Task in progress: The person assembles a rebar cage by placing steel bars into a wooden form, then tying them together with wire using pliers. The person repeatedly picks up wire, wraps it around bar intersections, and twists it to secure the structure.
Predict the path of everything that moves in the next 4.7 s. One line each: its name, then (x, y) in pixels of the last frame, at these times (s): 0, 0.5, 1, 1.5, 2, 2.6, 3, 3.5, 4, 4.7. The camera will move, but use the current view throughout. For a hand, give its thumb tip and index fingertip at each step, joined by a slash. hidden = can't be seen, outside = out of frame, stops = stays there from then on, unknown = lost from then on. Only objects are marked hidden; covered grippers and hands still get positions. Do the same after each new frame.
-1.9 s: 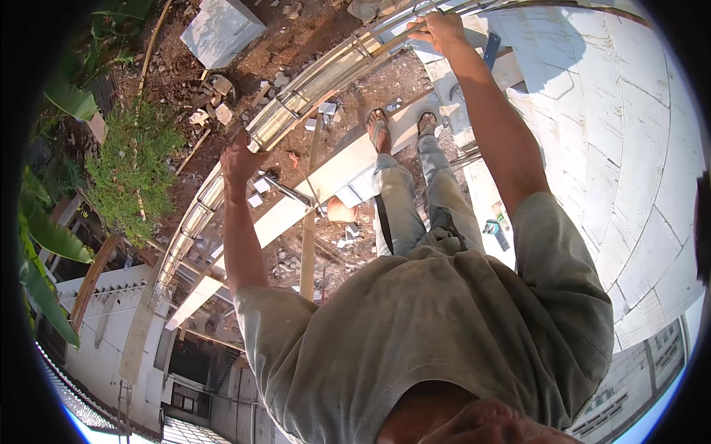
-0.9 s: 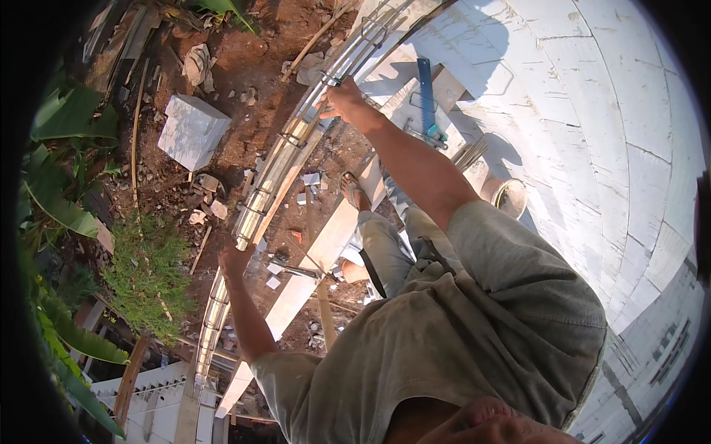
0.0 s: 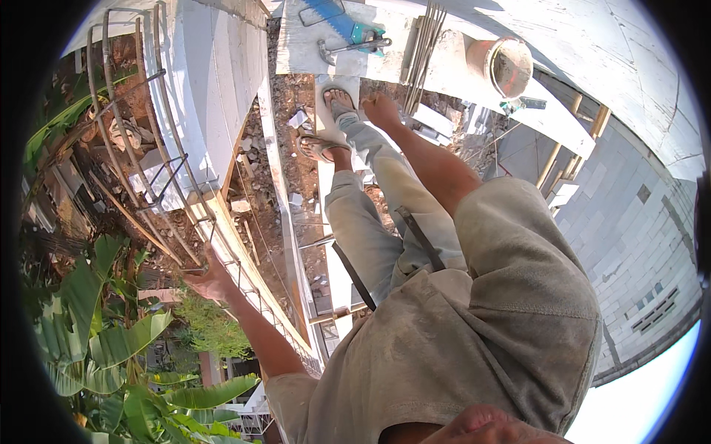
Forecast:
short steel rebar rod: hidden (433, 66) (443, 55) (333, 45) (343, 51) (422, 93) (416, 101) (400, 159) (398, 123) (419, 111)
left hand: (204, 246)/(179, 278) (178, 294)/(174, 304) (196, 289)/(178, 289) (201, 289)/(175, 293) (210, 294)/(183, 301) (219, 266)/(190, 282) (214, 262)/(190, 278) (211, 264)/(194, 274) (217, 220)/(194, 234) (210, 217)/(196, 218)
right hand: (363, 101)/(368, 100) (425, 87)/(429, 87) (434, 82)/(434, 96) (359, 45)/(362, 34) (372, 57)/(375, 47) (432, 115)/(440, 118) (438, 129)/(438, 136) (420, 177)/(426, 167) (438, 134)/(443, 134) (437, 100)/(442, 101)

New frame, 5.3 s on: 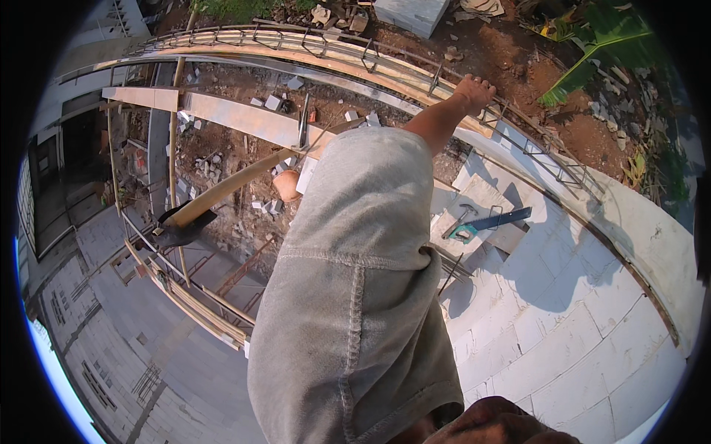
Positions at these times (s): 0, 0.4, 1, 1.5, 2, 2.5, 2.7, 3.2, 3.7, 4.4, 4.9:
short steel rebar rod: (449, 277) (450, 270) (436, 278) (444, 274) (449, 261) (429, 280) (426, 301) (416, 298) (420, 300) stops
left hand: (477, 107)/(491, 88) (477, 107)/(492, 95) (470, 115)/(487, 86) (487, 123)/(488, 86) (462, 251)/(454, 255) (431, 279)/(424, 274) (427, 306)/(420, 301) (417, 301)/(411, 298) (421, 302)/(416, 299) (420, 300)/(416, 297) (425, 300)/(421, 294)
right hand: (444, 286)/(439, 287) (435, 292)/(431, 291) (424, 292)/(419, 293) (433, 286)/(432, 282) (439, 271)/(439, 265) (415, 298)/(416, 297) (416, 291)/(420, 292) (415, 291)/(413, 287) (410, 286)/(416, 286) (411, 282)/(413, 280) (410, 300)/(420, 305)

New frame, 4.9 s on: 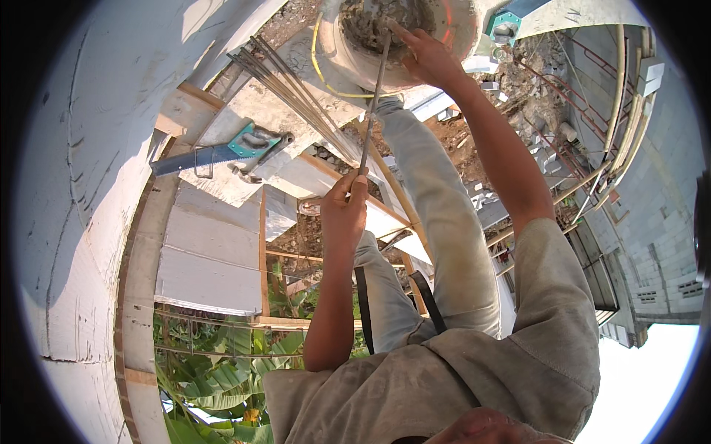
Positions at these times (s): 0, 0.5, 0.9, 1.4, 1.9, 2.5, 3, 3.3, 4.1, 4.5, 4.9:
short steel rebar rod: (370, 120) (363, 113) (361, 117) (358, 106) (358, 108) (359, 115) (362, 113) (365, 113) (367, 108) (373, 109) (377, 105)
left hand: (362, 177)/(366, 169) (355, 182)/(350, 174) (352, 177)/(344, 169) (353, 167)/(348, 157) (350, 166)/(346, 154) (354, 166)/(346, 155) (360, 167)/(351, 162) (359, 168)/(350, 161) (353, 161)/(347, 155) (359, 164)/(352, 159) (364, 167)/(357, 161)
right hand: (408, 55)/(390, 25) (415, 51)/(403, 22) (404, 51)/(390, 23) (389, 51)/(378, 32) (398, 48)/(382, 21) (394, 71)/(366, 47) (401, 41)/(382, 14) (412, 53)/(394, 22) (423, 46)/(396, 15) (432, 64)/(416, 27) (449, 90)/(435, 55)

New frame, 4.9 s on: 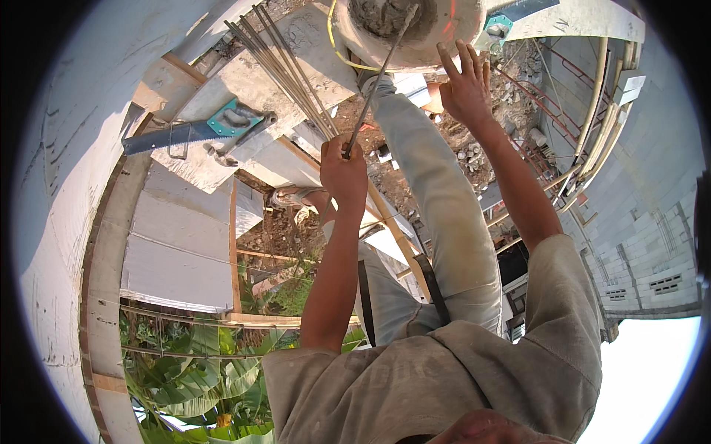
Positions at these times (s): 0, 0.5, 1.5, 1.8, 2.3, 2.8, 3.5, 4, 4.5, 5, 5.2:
short steel rebar rod: (375, 84) (271, 225) (190, 298) (187, 294) (199, 302) (259, 305) (181, 287) (202, 296) (264, 300) (218, 300) (207, 297)
left hand: (356, 147)/(349, 140) (307, 280)/(303, 274) (244, 339)/(241, 339) (248, 331)/(246, 332) (251, 327)/(251, 332) (248, 326)/(247, 329) (245, 328)/(245, 333) (246, 328)/(244, 331) (245, 327)/(242, 330) (246, 326)/(243, 328) (242, 337)/(243, 328)
right hand: (447, 79)/(438, 44) (294, 229)/(281, 204) (181, 302)/(184, 297) (176, 298)/(179, 291) (206, 305)/(210, 301) (260, 310)/(262, 302) (175, 291)/(181, 286) (198, 298)/(203, 294) (273, 305)/(273, 299) (223, 304)/(227, 298) (209, 301)/(214, 297)

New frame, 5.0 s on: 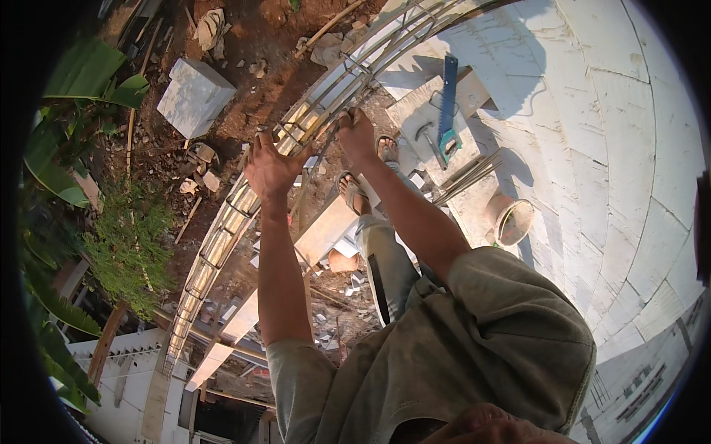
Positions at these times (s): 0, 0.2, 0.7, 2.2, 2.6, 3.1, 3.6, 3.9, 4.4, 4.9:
short steel rebar rod: (347, 108) (356, 93) (360, 88) (390, 52) (389, 50) (393, 43) (389, 46) (388, 43) stops
left hand: (311, 147)/(268, 134) (308, 139)/(273, 135) (288, 97)/(281, 105) (342, 104)/(344, 105) (345, 99)/(343, 101) (338, 100)/(335, 97) (329, 83)/(307, 87) (339, 115)/(309, 100) (336, 122)/(305, 101) (332, 114)/(302, 96)
right hand: (342, 114)/(340, 119) (350, 94)/(343, 100) (342, 88)/(336, 90) (384, 42)/(380, 49) (384, 38)/(382, 43) (391, 31)/(389, 33) (384, 33)/(384, 36) (385, 29)/(382, 33) (372, 39)/(376, 38) (375, 35)/(377, 43)

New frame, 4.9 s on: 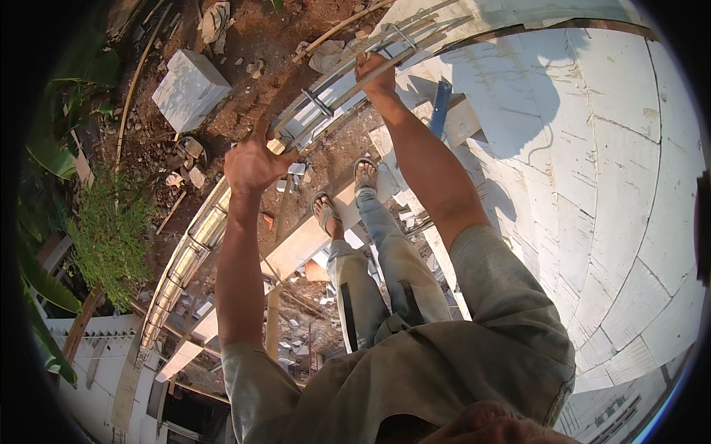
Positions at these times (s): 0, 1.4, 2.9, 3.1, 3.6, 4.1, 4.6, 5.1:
metal claw hammer: hidden (411, 172) (338, 47) (338, 49) (335, 49) (326, 57) (211, 186) (205, 168)
left hand: (297, 150)/(269, 126) (277, 163)/(252, 144) (336, 144)/(336, 143) (313, 118)/(319, 118) (303, 107)/(309, 106) (309, 85)/(311, 87) (316, 73)/(312, 69) (319, 89)/(308, 83)
right hand: (361, 57)/(363, 66) (409, 176)/(415, 171) (360, 39)/(382, 35) (363, 41)/(384, 38) (356, 41)/(379, 37) (355, 36)/(380, 27) (222, 105)/(223, 95) (221, 110)/(220, 107)

